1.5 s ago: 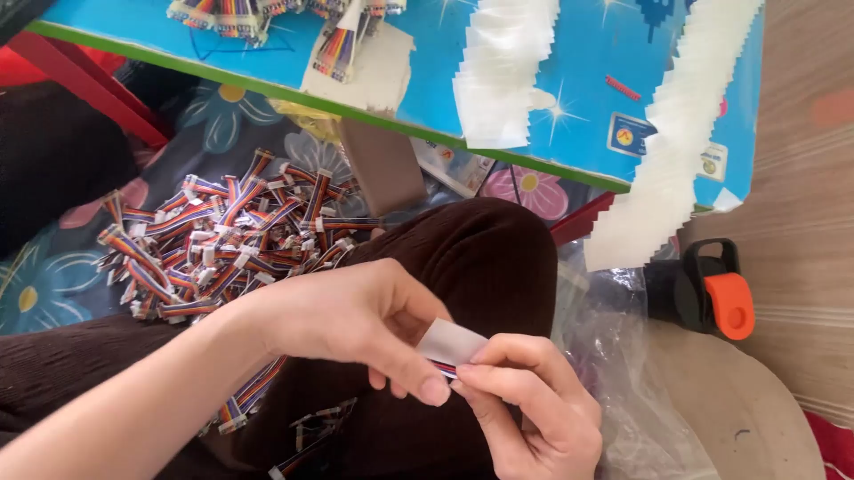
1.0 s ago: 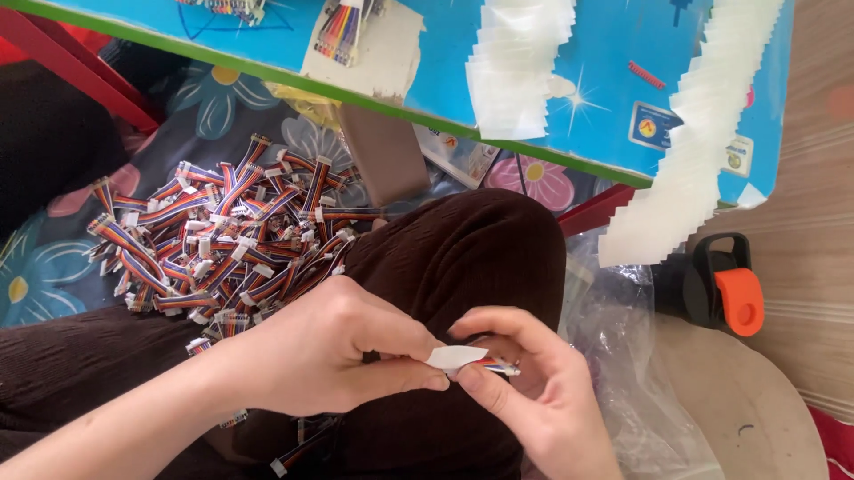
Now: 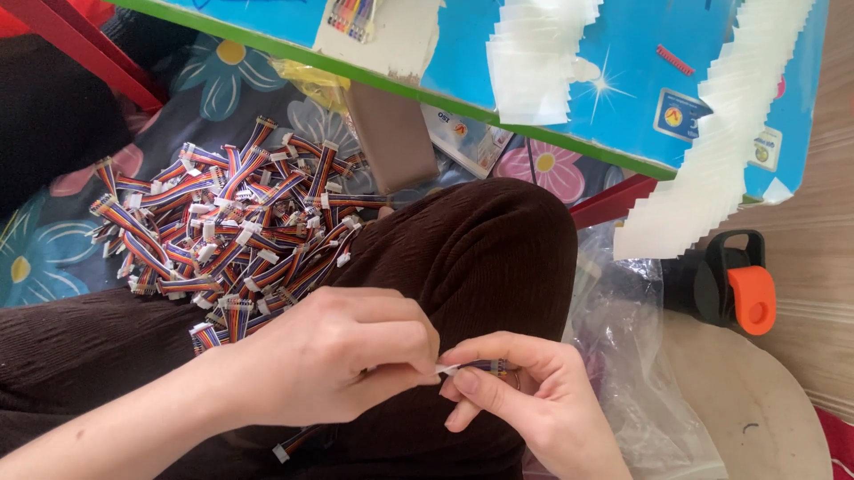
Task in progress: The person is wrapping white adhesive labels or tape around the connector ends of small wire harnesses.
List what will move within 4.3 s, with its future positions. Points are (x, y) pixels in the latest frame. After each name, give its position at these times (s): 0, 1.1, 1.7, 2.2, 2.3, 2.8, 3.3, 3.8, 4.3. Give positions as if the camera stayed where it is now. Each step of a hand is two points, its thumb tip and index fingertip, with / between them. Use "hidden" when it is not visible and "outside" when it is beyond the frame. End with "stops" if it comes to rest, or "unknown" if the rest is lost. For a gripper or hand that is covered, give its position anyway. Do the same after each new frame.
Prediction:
multicolored wire harness with white connectors: (456, 368) (428, 363) (459, 376) (441, 283) (422, 91) hidden hidden hidden hidden
white adhesive label: (446, 369) (436, 363) (454, 378) (444, 291) (420, 119) hidden hidden hidden hidden
multicolored wire harness with white connectors: hidden hidden hidden hidden hidden hidden (340, 318) (394, 357) (493, 332)
left hand: (421, 378)/(414, 375) (413, 374)/(421, 363) (431, 379)/(445, 368) (440, 318)/(446, 320) (398, 129)/(406, 140) (327, 123)/(301, 132) (314, 329)/(326, 322) (377, 325)/(406, 319) (483, 280)/(491, 254)
right hand: (462, 387)/(446, 367) (442, 380)/(444, 358) (459, 391)/(464, 317) (449, 353)/(465, 325) (457, 340)/(474, 309) (483, 313)/(485, 300) (446, 334)/(406, 330) (407, 369)/(383, 365) (497, 362)/(484, 378)

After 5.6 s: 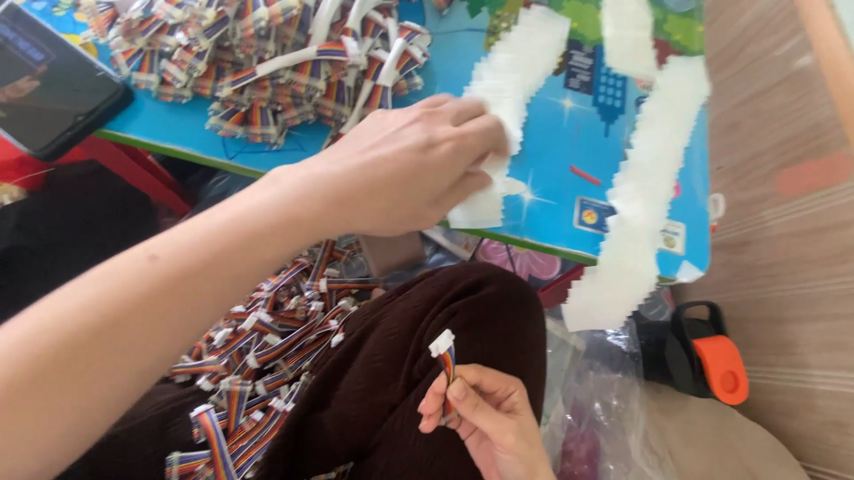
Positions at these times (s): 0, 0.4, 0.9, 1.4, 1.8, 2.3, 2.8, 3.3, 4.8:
multicolored wire harness with white connectors: (448, 376) (466, 385) (431, 399) (396, 364) (344, 382) (342, 386) (306, 445) (292, 454) (299, 457)
white adhesive label: hidden (438, 322) (341, 397) (320, 440) (323, 395) (344, 384) (306, 428) (295, 448) (300, 457)
left hand: (475, 176)/(494, 148) (420, 319)/(412, 317) (322, 434)/(339, 383) (322, 440)/(304, 449) (323, 406)/(301, 420) (296, 387)/(288, 471) (257, 467)/(254, 464) outside/(258, 478) (274, 469)/(270, 453)
right hand: (456, 388)/(438, 391) (475, 396)/(452, 392) (439, 411)/(412, 424) (406, 399)/(399, 364) (379, 435)/(353, 388) (376, 421)/(380, 415) (327, 461)/(341, 464) (337, 459)/(328, 450) (314, 467)/(311, 444)

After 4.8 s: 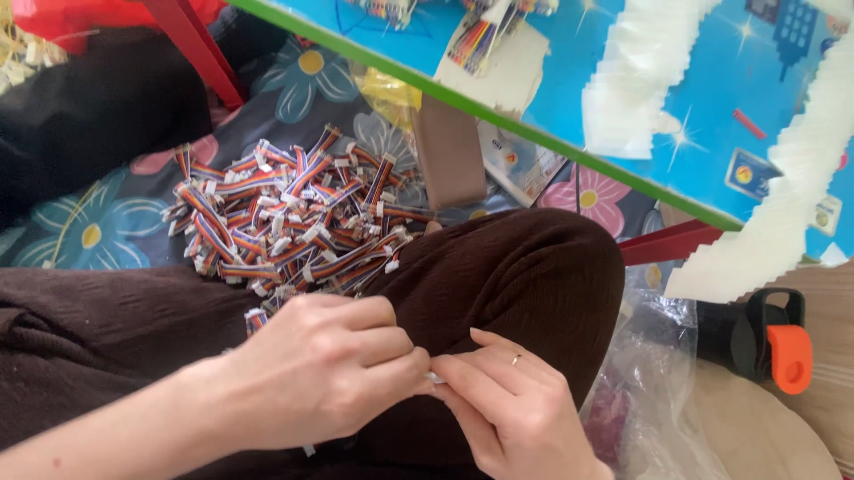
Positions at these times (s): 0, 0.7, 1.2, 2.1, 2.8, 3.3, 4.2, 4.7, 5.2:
multicolored wire harness with white connectors: hidden hidden hidden (376, 261) (422, 298) (533, 326) (558, 302) (594, 306) (542, 287)
white adhesive label: hidden hidden hidden hidden hidden hidden hidden (603, 321) (510, 315)
left hand: (420, 384)/(416, 368) outside (415, 9)/(415, 5) (358, 262)/(369, 253) (417, 259)/(438, 222) (537, 313)/(544, 294) (688, 91)/(681, 69) (581, 305)/(566, 279) (495, 326)/(481, 339)
right hand: (436, 389)/(439, 367) (491, 332)/(459, 307) (495, 324)/(463, 300) (404, 317)/(394, 262) (429, 314)/(395, 324) (525, 354)/(506, 362) (561, 320)/(541, 320) (592, 317)/(574, 317) (548, 314)/(522, 295)

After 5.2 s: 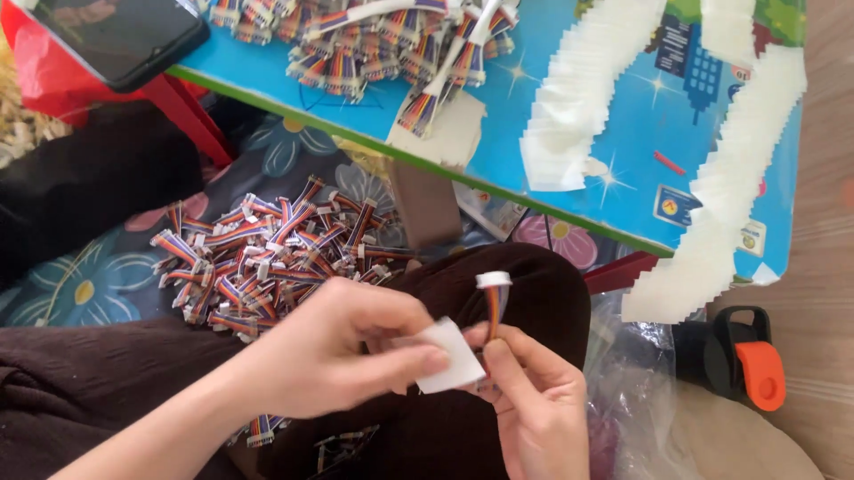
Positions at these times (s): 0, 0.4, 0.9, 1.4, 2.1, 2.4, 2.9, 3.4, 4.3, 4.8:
multicolored wire harness with white connectors: (492, 327) (453, 345) (449, 344) (419, 386) (397, 386) (383, 393) (388, 405) (418, 403) hidden hidden
white adhesive label: (447, 356) (430, 356) (439, 345) (412, 378) (395, 385) (381, 392) (388, 405) hidden hidden hidden
left hand: (432, 366)/(422, 380) (447, 364)/(423, 369) (409, 294)/(398, 373) (379, 397)/(374, 397) (381, 396)/(382, 379) (373, 411)/(370, 387) (374, 407)/(349, 406) (394, 407)/(399, 405) (460, 40)/(424, 52) (282, 322)/(273, 314)
right hand: (498, 352)/(475, 336) (466, 383)/(438, 359) (461, 383)/(473, 371) (420, 406)/(442, 397) (415, 402)/(408, 388) (406, 399)/(401, 383) (405, 416)/(398, 403) (430, 417)/(424, 407) (484, 351)/(457, 328) (432, 351)/(415, 331)

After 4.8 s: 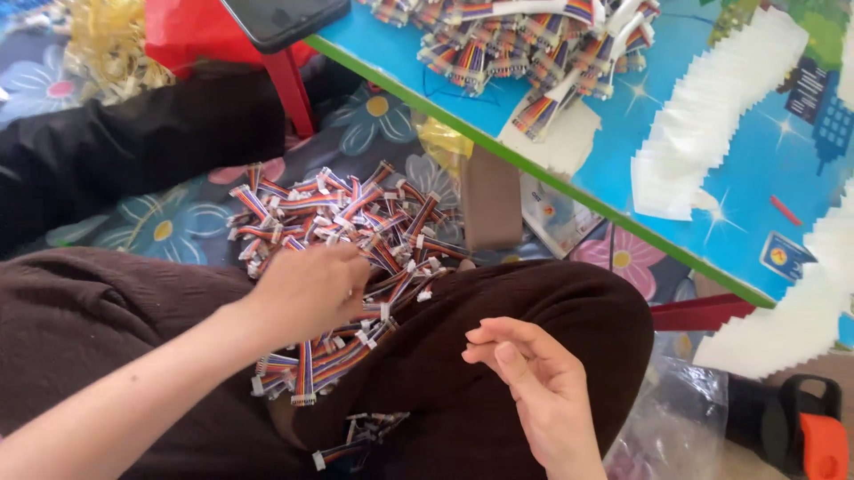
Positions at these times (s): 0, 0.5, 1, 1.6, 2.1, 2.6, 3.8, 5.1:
multicolored wire harness with white connectors: hidden (393, 319) (507, 360) (553, 365) (631, 406) (648, 398) (827, 378) (647, 382)
white adhesive label: hidden hidden hidden hidden hidden hidden (832, 367) (633, 394)
left hand: (353, 292)/(347, 282) (393, 318)/(404, 288) (514, 366)/(533, 354) (587, 367)/(599, 368) (683, 428)/(663, 440) (695, 367)/(698, 403) (801, 348)/outside (615, 389)/(612, 399)
right hand: (504, 352)/(487, 328) (472, 362)/(458, 325) (517, 379)/(493, 388) (539, 383)/(513, 387) (607, 417)/(587, 391) (630, 410)/(595, 393) (813, 396)/(809, 374) (644, 408)/(626, 378)

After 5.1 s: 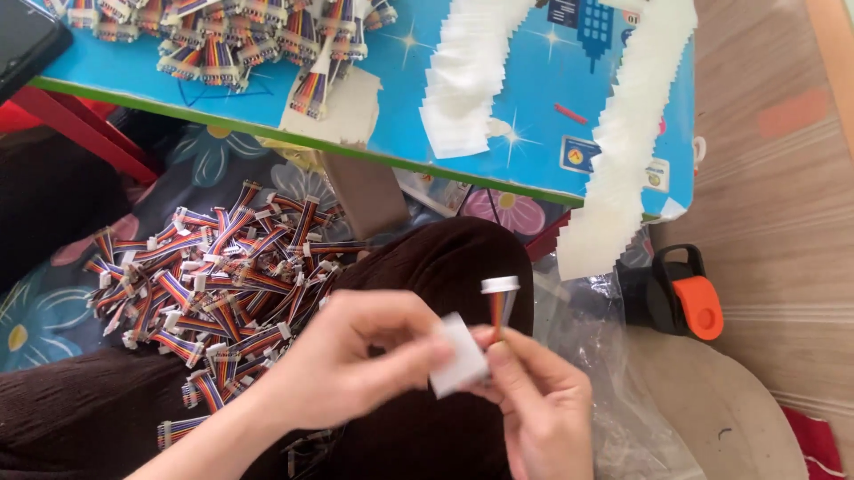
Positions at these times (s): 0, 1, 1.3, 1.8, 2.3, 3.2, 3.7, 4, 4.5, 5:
multicolored wire harness with white connectors: (498, 331) (438, 361) (418, 390) (403, 390) (400, 396) (421, 367) (473, 365) stops
white adhesive label: (455, 355) (447, 345) (428, 370) (425, 390) (411, 398) (441, 367) (447, 373) stops
multicolored wire harness with white connectors: hidden hidden hidden hidden hidden hidden (311, 320) (390, 342) (442, 382) (639, 276)
left hand: (434, 357)/(437, 367) (383, 301)/(398, 413) (390, 395)/(386, 408) (378, 397)/(390, 395) (398, 411)/(392, 397) (220, 283)/(205, 277) (265, 336)/(283, 337) (367, 381)/(361, 397) (444, 397)/(439, 392) (602, 235)/(607, 232)
right hand: (498, 358)/(480, 334) (452, 388)/(460, 384) (422, 407)/(437, 406) (431, 415)/(425, 389) (428, 407)/(421, 393) (428, 373)/(431, 351) (331, 397)/(317, 358) (396, 359)/(369, 351) (441, 401)/(423, 429) (640, 293)/(625, 264)

